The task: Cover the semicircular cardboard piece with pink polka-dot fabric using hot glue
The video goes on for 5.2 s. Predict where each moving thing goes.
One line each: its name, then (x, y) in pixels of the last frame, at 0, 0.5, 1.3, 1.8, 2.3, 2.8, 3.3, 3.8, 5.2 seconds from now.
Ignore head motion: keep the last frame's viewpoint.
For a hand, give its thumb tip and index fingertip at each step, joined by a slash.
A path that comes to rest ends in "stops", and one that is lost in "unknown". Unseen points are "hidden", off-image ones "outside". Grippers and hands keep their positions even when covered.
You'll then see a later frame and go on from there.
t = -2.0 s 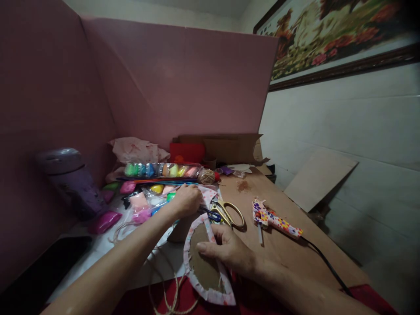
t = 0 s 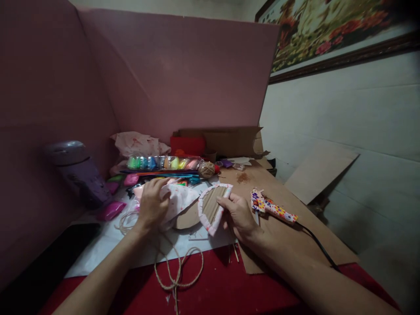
fabric-edged cardboard semicircle: (213, 207) (214, 212) (193, 190) (197, 192) (192, 216) (196, 216) (198, 234) (199, 230) (203, 243)
pink polka-dot fabric piece: (177, 198) (169, 202) stops
left hand: (170, 193)/(173, 181) (207, 218)/(223, 208) (180, 190)/(184, 184) (180, 191)/(185, 186) unknown
right hand: (216, 198)/(217, 200) (220, 192)/(216, 201) (223, 195)/(221, 204) (215, 199)/(216, 191) (214, 211)/(211, 203) (214, 201)/(209, 206) (205, 216)/(209, 222) (206, 213)/(209, 219) (207, 206)/(208, 206)

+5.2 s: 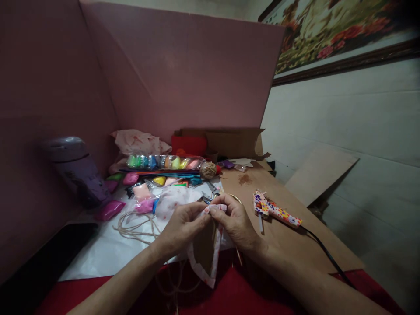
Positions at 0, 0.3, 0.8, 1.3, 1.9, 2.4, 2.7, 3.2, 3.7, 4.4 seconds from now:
fabric-edged cardboard semicircle: (207, 246) (207, 248) (206, 248) (206, 249) (206, 249) (205, 248) (214, 248) (217, 249) stops
left hand: (214, 215)/(219, 215) (214, 215)/(218, 216) (214, 216)/(216, 219) (215, 216)/(217, 219) (214, 216)/(217, 220) (211, 213)/(213, 219) (209, 209)/(210, 224) (211, 210)/(209, 228) (212, 216)/(210, 229) (211, 215)/(207, 229)

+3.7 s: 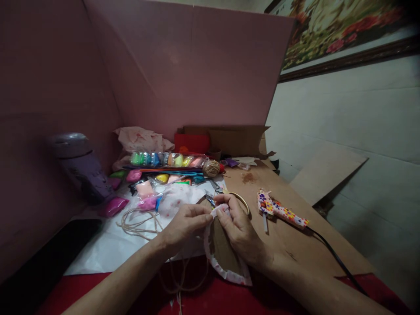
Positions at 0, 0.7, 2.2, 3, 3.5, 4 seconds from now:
fabric-edged cardboard semicircle: (224, 249) (221, 249) (209, 205) (220, 200) (159, 164) (143, 176)
left hand: (216, 215)/(214, 227) (216, 213)/(211, 228) (198, 199)/(205, 207) (204, 200)/(206, 210) (157, 175)/(159, 179) (143, 179)/(144, 180)
right hand: (219, 209)/(216, 201) (218, 209)/(215, 200) (217, 202)/(216, 202) (217, 203)/(217, 203) (219, 203)/(216, 213) (211, 223)/(196, 214)

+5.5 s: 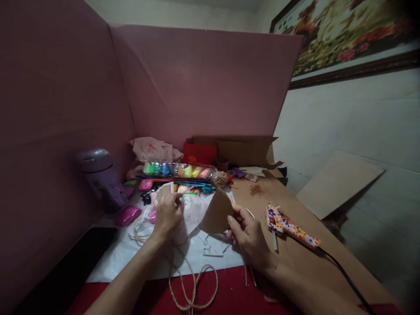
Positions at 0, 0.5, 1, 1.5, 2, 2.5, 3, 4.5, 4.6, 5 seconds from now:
plain brown cardboard semicircle: (218, 213) (218, 219) (213, 226) (236, 228) (224, 264) (224, 262) (226, 219) (224, 214) (224, 216) (222, 218)
pink polka-dot fabric piece: (191, 214) (191, 211) (200, 219) (197, 228) (207, 267) (218, 276) (221, 223) (229, 237) (229, 238) (225, 243)
left hand: (183, 202)/(185, 197) (191, 199)/(187, 191) (204, 209)/(203, 207) (201, 208)/(202, 214) (222, 237)/(223, 250) (230, 261)/(230, 264) (209, 227)/(212, 210) (217, 221)/(221, 209) (214, 217)/(221, 213) (211, 210)/(211, 219)
right hand: (228, 217)/(226, 215) (230, 212)/(228, 214) (223, 219)/(222, 221) (246, 209)/(237, 210) (230, 241)/(223, 243) (227, 236)/(222, 236) (233, 244)/(220, 237) (239, 207)/(233, 199) (239, 206)/(233, 199) (237, 207)/(231, 204)

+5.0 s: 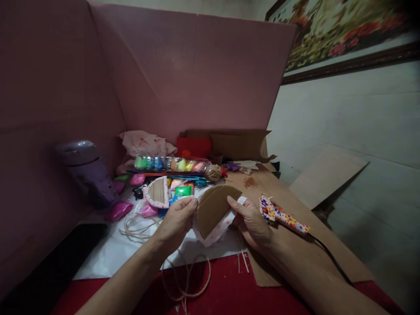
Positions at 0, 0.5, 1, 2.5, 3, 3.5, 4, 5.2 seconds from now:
plain brown cardboard semicircle: (215, 209) (213, 211) (223, 238) (204, 215) (207, 214) (207, 213) (203, 211) (206, 217)
pink polka-dot fabric piece: (215, 230) (208, 235) (219, 226) (218, 224) (218, 199) (195, 193) (218, 214) (222, 216)
left hand: (203, 200)/(203, 209) (199, 200)/(205, 201) (186, 194)/(204, 201) (202, 202)/(207, 194) (194, 196)/(215, 200) (188, 194)/(213, 194) (201, 201)/(205, 192) (203, 206)/(206, 190)
right hand: (229, 196)/(224, 195) (225, 199)/(220, 202) (236, 225)/(227, 222) (224, 208)/(220, 204) (217, 214)/(220, 222) (217, 213)/(222, 224) (227, 205)/(226, 220) (228, 207)/(221, 213)

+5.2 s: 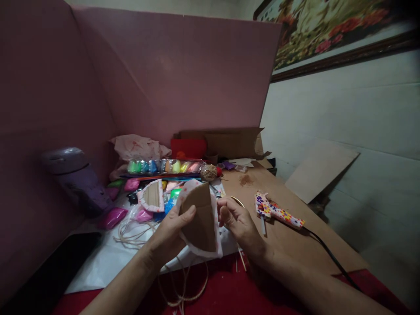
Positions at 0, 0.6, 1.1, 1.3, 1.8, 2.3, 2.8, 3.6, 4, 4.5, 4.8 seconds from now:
plain brown cardboard semicircle: (199, 219) (205, 227) (201, 220) (193, 209) (189, 205) (189, 205) (184, 203) (182, 202) (183, 205) (193, 213) (192, 213)
pink polka-dot fabric piece: (215, 217) (212, 194) (199, 190) (188, 178) (183, 175) (183, 175) (178, 176) (173, 173) (197, 202) (210, 210) (208, 208)
left hand: (196, 208)/(199, 191) (205, 218)/(210, 202) (201, 211)/(205, 192) (190, 201)/(188, 182) (187, 197)/(188, 180) (187, 198)/(186, 179) (184, 196)/(186, 181) (179, 194)/(182, 178) (178, 194)/(185, 181) (186, 202)/(187, 182) (188, 203)/(190, 183)
right hand: (221, 207)/(215, 214) (220, 211)/(220, 201) (221, 224)/(215, 200) (223, 211)/(221, 211) (211, 222)/(212, 228) (213, 227)/(207, 229) (209, 235)/(199, 221) (209, 224)/(208, 230) (218, 218)/(213, 230) (210, 211)/(207, 225) (209, 217)/(212, 236)

